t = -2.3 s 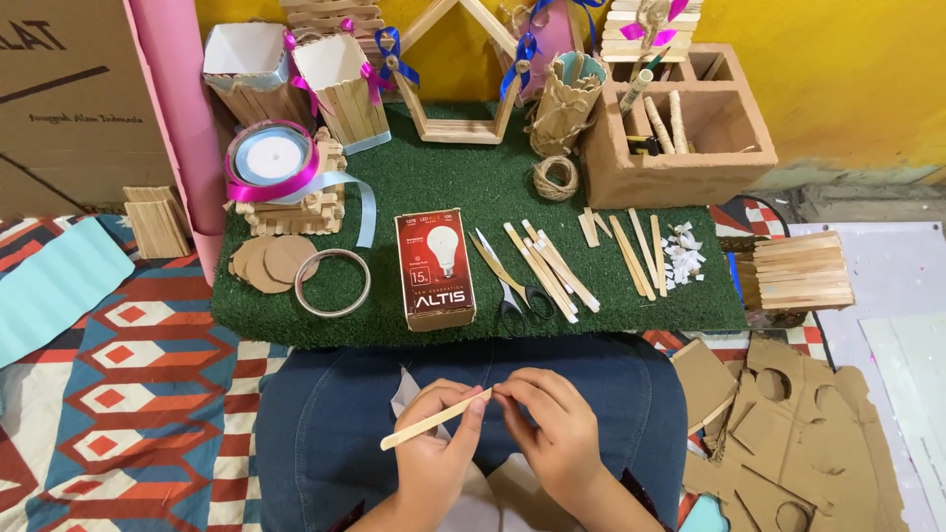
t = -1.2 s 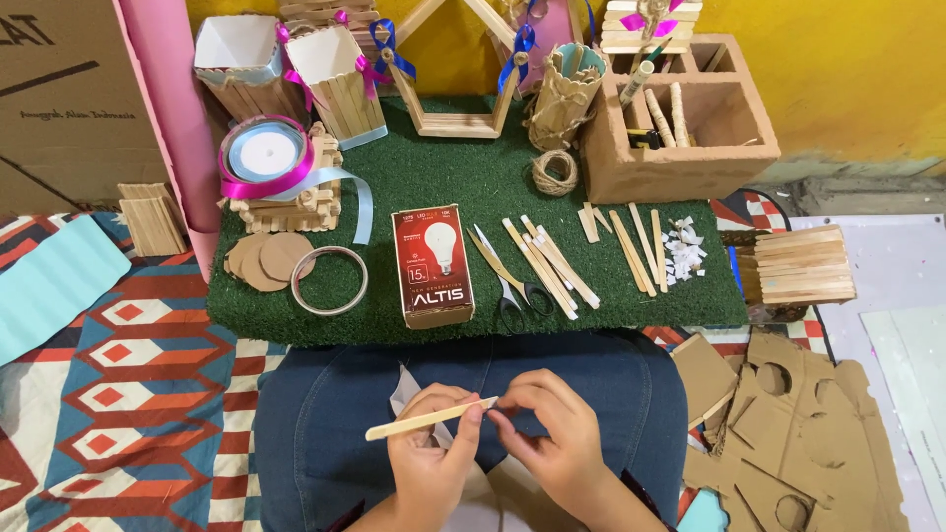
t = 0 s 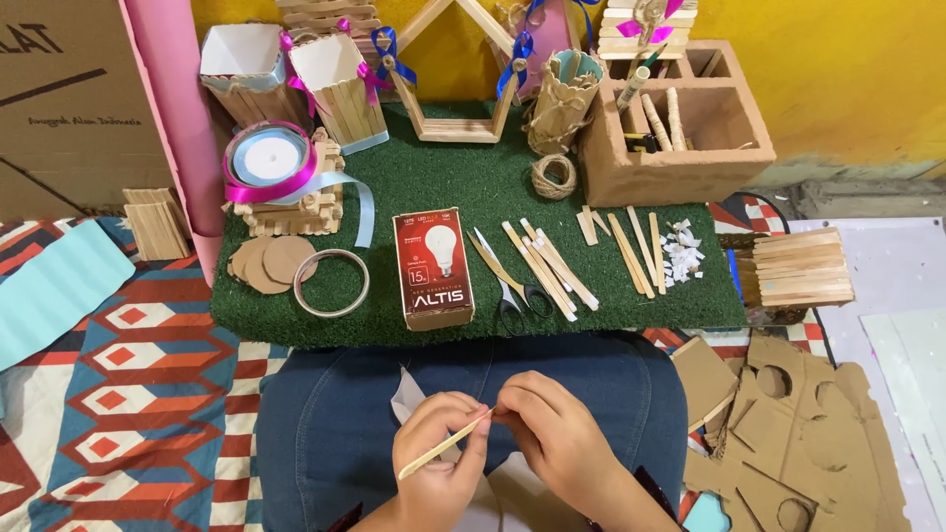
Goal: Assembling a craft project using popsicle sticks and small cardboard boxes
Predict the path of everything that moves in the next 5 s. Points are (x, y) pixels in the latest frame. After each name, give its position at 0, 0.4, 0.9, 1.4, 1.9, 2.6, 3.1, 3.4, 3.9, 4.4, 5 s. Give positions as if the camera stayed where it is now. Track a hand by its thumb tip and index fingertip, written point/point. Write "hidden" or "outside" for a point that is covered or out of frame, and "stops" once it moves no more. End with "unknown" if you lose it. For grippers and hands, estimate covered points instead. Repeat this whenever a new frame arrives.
wooden popsicle stick: (446, 443) (436, 431) (436, 432) (433, 421) (448, 448) (439, 448) (439, 449) (448, 461) (442, 451) (449, 467) (453, 470)
left hand: (489, 424)/(485, 430) (486, 420)/(480, 425) (484, 418)/(478, 425) (480, 413)/(474, 412) (489, 421)/(485, 421) (489, 422)/(478, 431) (490, 421)/(479, 433) stops
right hand: (507, 421)/(498, 408) (502, 419)/(508, 403) (497, 420)/(495, 410) (498, 422)/(492, 408) (500, 415)/(500, 385) (494, 424)/(496, 408) stops

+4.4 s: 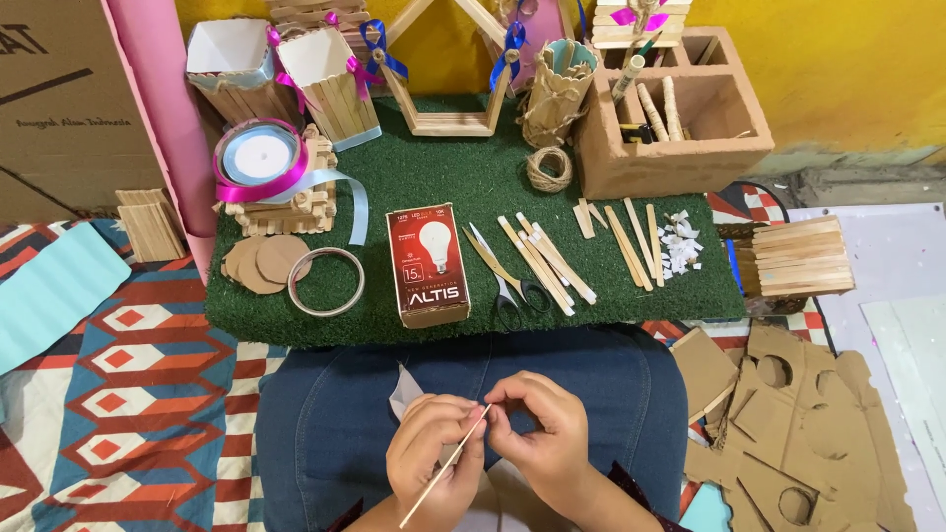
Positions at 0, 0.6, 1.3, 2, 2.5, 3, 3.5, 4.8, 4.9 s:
wooden popsicle stick: (445, 465) (448, 469) (471, 461) (458, 466) (446, 460) (434, 452) stops
right hand: (488, 419)/(490, 404) (487, 421)/(488, 405) (491, 416)/(494, 403) (509, 421)/(505, 412) (495, 416)/(496, 401) stops

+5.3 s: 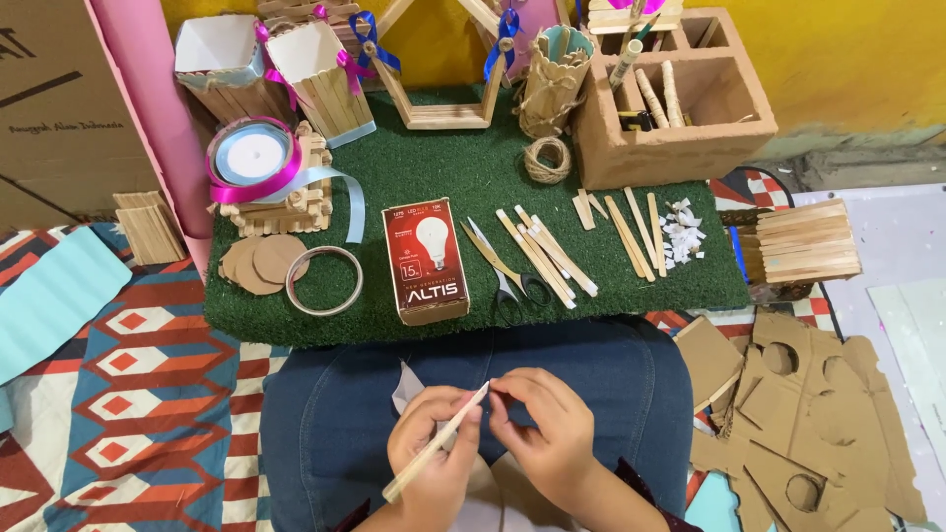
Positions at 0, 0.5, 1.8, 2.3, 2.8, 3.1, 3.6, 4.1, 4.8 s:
wooden popsicle stick: (438, 440) (445, 451) (438, 450) (442, 454) (446, 453) (476, 456) (466, 458) (486, 460) (435, 427)
left hand: (479, 413)/(473, 411) (485, 416)/(479, 419) (481, 418)/(475, 421) (485, 417)/(476, 425) (483, 414)/(474, 414) (497, 431)/(490, 414) (497, 426)/(489, 420) (510, 430)/(496, 422) (477, 411)/(474, 411)
right hand: (492, 406)/(495, 385) (495, 408)/(495, 388) (493, 409)/(489, 394) (491, 410)/(490, 395) (494, 411)/(492, 392) (496, 407)/(499, 394) (506, 406)/(505, 395) (501, 411)/(504, 402) (522, 399)/(513, 385)

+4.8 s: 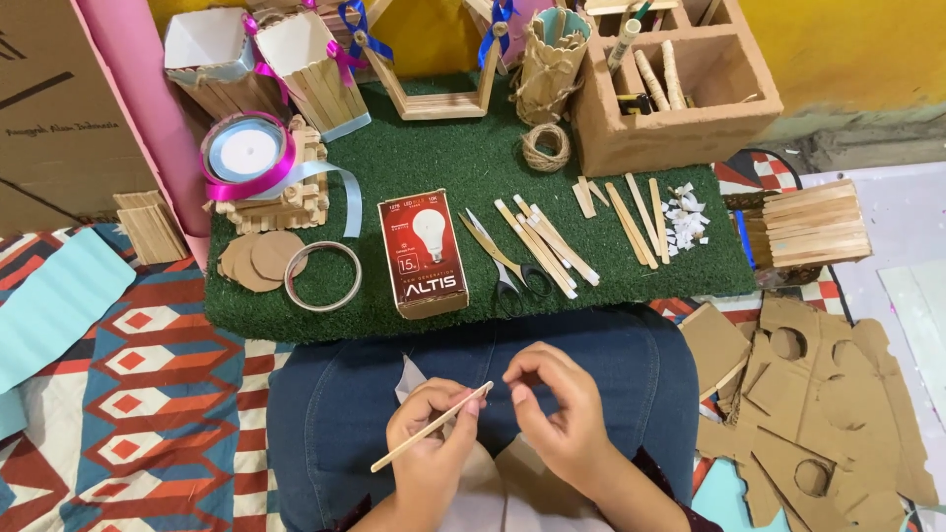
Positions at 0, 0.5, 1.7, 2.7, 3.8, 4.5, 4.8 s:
wooden popsicle stick: (432, 426) (417, 389) (463, 329) (391, 261) (382, 263) stops
left hand: (475, 408)/(471, 409) (455, 383)/(457, 374) (432, 365)/(448, 354) (417, 316)/(372, 254) (413, 313)/(376, 260) stops
right hand: (518, 396)/(509, 382) (595, 305)/(595, 300) (456, 339)/(452, 333) (377, 261)/(378, 245) (385, 261)/(373, 251) (384, 233)/(355, 213) (379, 238)/(353, 215)

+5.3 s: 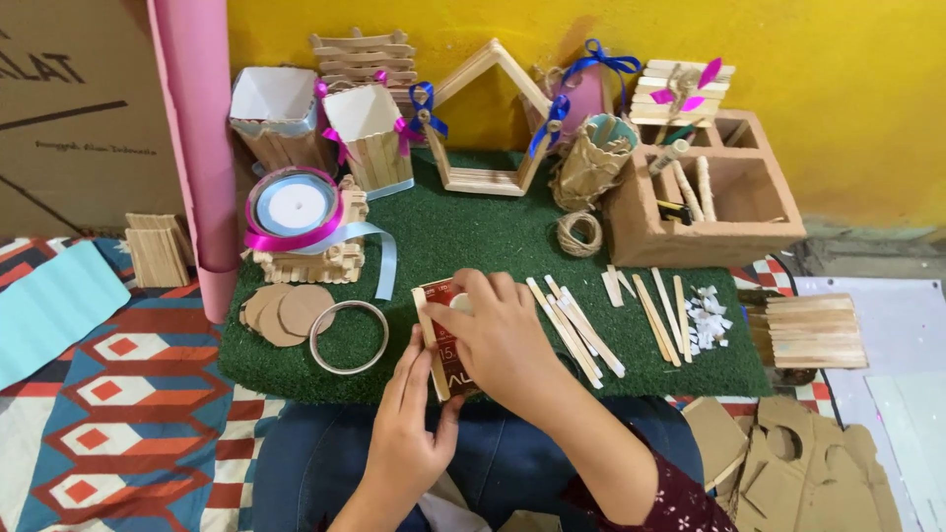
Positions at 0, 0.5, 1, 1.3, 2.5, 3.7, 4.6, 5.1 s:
wooden popsicle stick: (565, 332) (565, 332) (553, 317) (577, 321) (513, 525) hidden outside outside
left hand: (456, 403)/(432, 346) (461, 407)/(440, 352) (465, 419)/(426, 359) (451, 466)/(407, 409) outside outside outside outside
right hand: (456, 332)/(428, 303) (468, 325)/(441, 276) (569, 340)/(575, 338) (597, 335)/(598, 334) (532, 531)/(534, 511) outside/(532, 509) outside/(531, 513) (527, 524)/(529, 501)

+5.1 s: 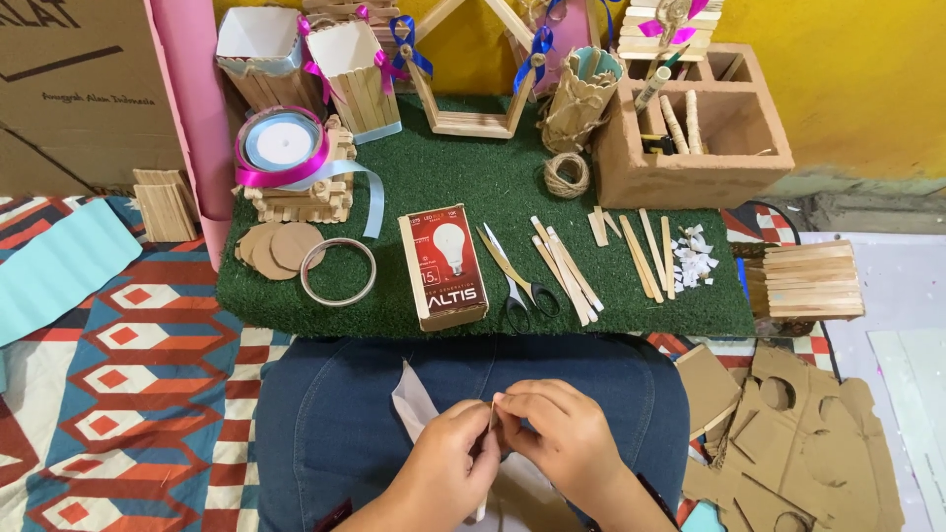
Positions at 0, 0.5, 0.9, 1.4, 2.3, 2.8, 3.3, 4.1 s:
wooden popsicle stick: (486, 455) (486, 455) (486, 451) (487, 454) (489, 451) (493, 446) (501, 452) (464, 411)
left hand: (491, 445)/(498, 442) (487, 450)/(497, 441) (487, 446)/(497, 441) (489, 451)/(497, 444) (493, 439)/(495, 442) (500, 453)/(512, 422) (500, 464)/(522, 427) (467, 409)/(472, 373)
right hand: (501, 429)/(501, 404) (497, 435)/(500, 407) (498, 430)/(499, 403) (498, 435)/(503, 410) (506, 417)/(504, 397) (500, 428)/(503, 401) (508, 424)/(512, 410) (708, 265)/(713, 268)

